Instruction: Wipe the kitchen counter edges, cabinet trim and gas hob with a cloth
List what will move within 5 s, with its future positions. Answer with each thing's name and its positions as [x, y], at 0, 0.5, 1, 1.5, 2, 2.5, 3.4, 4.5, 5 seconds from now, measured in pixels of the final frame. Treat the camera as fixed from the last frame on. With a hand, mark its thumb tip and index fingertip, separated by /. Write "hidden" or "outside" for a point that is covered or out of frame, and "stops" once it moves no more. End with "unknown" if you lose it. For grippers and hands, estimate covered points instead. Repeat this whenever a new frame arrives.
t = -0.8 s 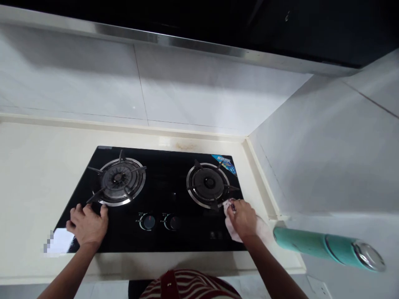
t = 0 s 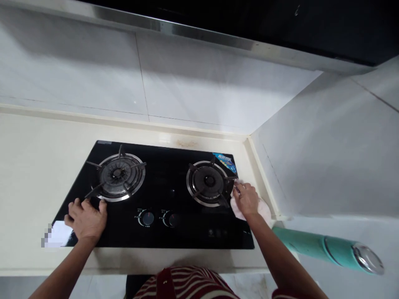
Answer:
pink cleaning cloth: [248, 205] [215, 227] [195, 217] [182, 213] [175, 160] [161, 176] [161, 163] [159, 198] [180, 175]
right hand: [235, 189]/[235, 185] [195, 219]/[194, 219] [185, 216]/[181, 204] [182, 207]/[174, 201] [184, 164]/[191, 139] [157, 194]/[158, 173] [154, 164]/[149, 161] [157, 211]/[154, 217] [173, 173]/[171, 176]

